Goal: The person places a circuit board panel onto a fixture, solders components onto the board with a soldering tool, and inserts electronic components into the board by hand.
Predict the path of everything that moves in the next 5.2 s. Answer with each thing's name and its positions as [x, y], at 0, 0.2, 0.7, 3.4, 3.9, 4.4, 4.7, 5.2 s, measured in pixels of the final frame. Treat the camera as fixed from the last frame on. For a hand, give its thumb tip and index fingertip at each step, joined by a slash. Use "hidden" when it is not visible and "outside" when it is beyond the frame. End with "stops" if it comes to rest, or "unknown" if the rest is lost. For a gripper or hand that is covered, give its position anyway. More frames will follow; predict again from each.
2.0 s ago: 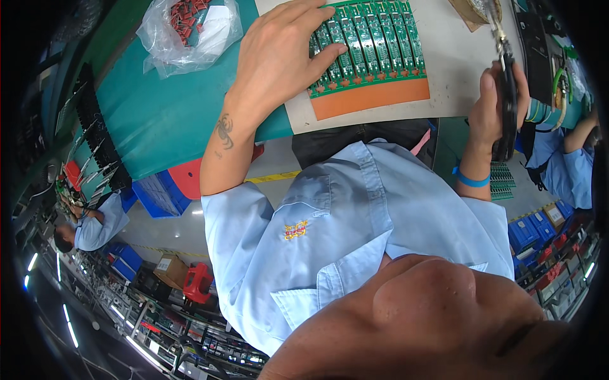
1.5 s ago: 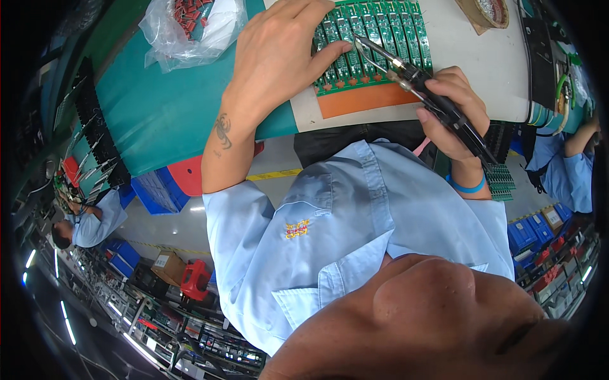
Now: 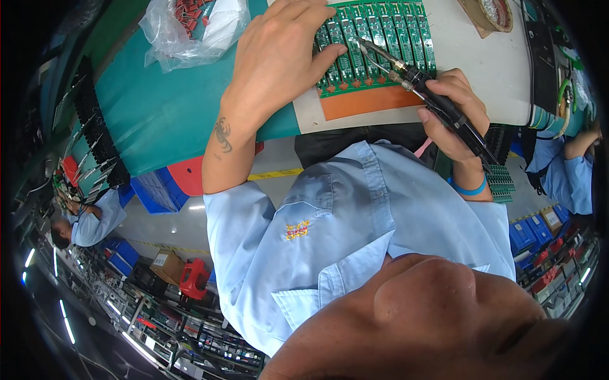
black soldering gun: [432, 94] [433, 91] [430, 89] [417, 88] [423, 94] [416, 91] stops
left hand: [331, 46]/[329, 11] [334, 44]/[330, 7] [347, 47]/[347, 9] unknown
right hand: [420, 111]/[424, 83] [422, 110]/[426, 82] [417, 104]/[421, 76] [403, 103]/[404, 73] [410, 112]/[413, 82] [403, 106]/[402, 76] stops

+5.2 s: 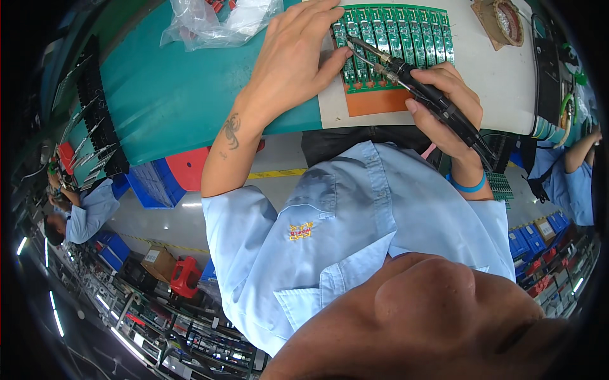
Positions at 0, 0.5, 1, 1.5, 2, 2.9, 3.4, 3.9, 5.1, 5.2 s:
black soldering gun: [422, 90] [477, 97] [506, 74] [494, 77] [486, 78] [477, 106] [476, 104] [474, 103] [500, 79] [500, 78]
green circuit board panel: [394, 46] [383, 42] [380, 33] [362, 28] [364, 27] [387, 32] [381, 31] [376, 31] [366, 20] [364, 19]
orange fixture plate: [379, 102] [379, 102] [379, 102] [331, 88] [314, 84] [344, 88] [336, 90] [336, 90] [286, 49] [281, 44]
left hand: [361, 64]/[365, 19] [334, 40]/[327, 10] [324, 40]/[318, 1] [421, 115]/[427, 80] [418, 126]/[420, 88] [412, 47]/[427, 21] unknown
right hand: [410, 105]/[411, 75] [457, 97]/[472, 73] [488, 65]/[508, 53] [471, 65]/[493, 50] [464, 71]/[483, 52] [462, 112]/[475, 88] unknown

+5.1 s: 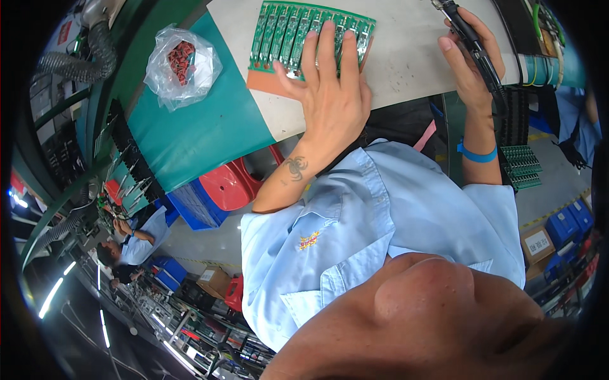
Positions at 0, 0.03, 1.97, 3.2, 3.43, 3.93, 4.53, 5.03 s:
black soldering gun: [470, 40] [469, 39] [398, 105] [404, 98] [412, 98] [412, 92] [409, 91] [458, 61]
green circuit board panel: [307, 40] [305, 39] [323, 51] stops
orange fixture plate: [266, 83] [261, 80] [303, 90] stops
left hand: [356, 75]/[348, 35] [353, 79]/[345, 38] [277, 25]/[278, 10] [279, 47]/[279, 34] [278, 49]/[279, 36] [281, 43]/[280, 29] [281, 44]/[281, 30] [283, 38]/[282, 22]
right hand: [440, 38]/[457, 10] [440, 37]/[457, 9] [401, 125]/[385, 98] [405, 118]/[392, 89] [409, 118]/[397, 88] [409, 113]/[399, 82] [408, 113]/[396, 83] [436, 78]/[439, 44]

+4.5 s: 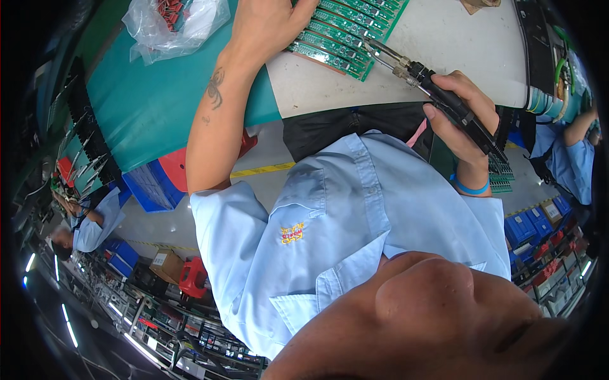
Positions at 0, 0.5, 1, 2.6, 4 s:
black soldering gun: [437, 90] [486, 76] [454, 90] [449, 78] [459, 73]
left hand: [295, 7]/outside [301, 1]/outside outside unknown
right hand: [428, 110]/[429, 79] [459, 84]/[474, 56] [446, 100]/[460, 70] [435, 95]/[442, 64] [441, 87]/[451, 55]

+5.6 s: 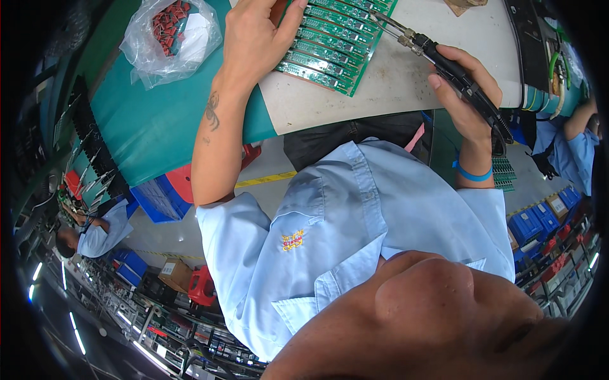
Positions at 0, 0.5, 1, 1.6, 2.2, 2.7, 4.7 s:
black soldering gun: [448, 66] [448, 67] [501, 57] [449, 67] [453, 71] [498, 61] [456, 53]
right hand: [431, 80]/[438, 48] [431, 82]/[438, 49] [473, 49]/[493, 33] [432, 81]/[439, 50] [434, 81]/[444, 50] [471, 51]/[493, 32] [438, 64]/[446, 34]

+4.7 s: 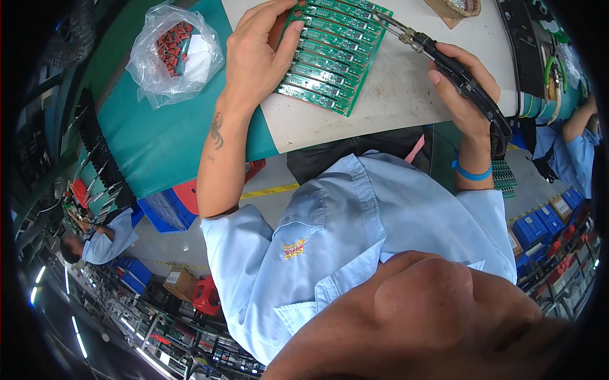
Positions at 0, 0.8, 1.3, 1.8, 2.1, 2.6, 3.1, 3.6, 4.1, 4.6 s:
black soldering gun: [447, 64] [463, 66] [484, 52] [488, 39] [479, 31] [474, 22] [477, 23] [476, 23] hidden hidden
green circuit board panel: [332, 54] [331, 51] [326, 43] [328, 21] [261, 4] [189, 100] [172, 128] [177, 130] [145, 21] outside
left hand: [299, 30]/[296, 3] [301, 32]/[292, 8] [297, 21]/[276, 11] outside/[295, 1] [210, 2]/outside [194, 88]/[201, 78] [187, 106]/[205, 104] [199, 98]/[211, 93] [126, 57]/[135, 30] outside
right hand: [430, 75]/[437, 45] [443, 78]/[454, 47] [460, 51]/[485, 30] [468, 31]/[481, 16] [463, 27]/[472, 12] [455, 13]/outside [457, 14]/outside [456, 13]/outside [468, 40]/[482, 25] [460, 40]/[471, 23]

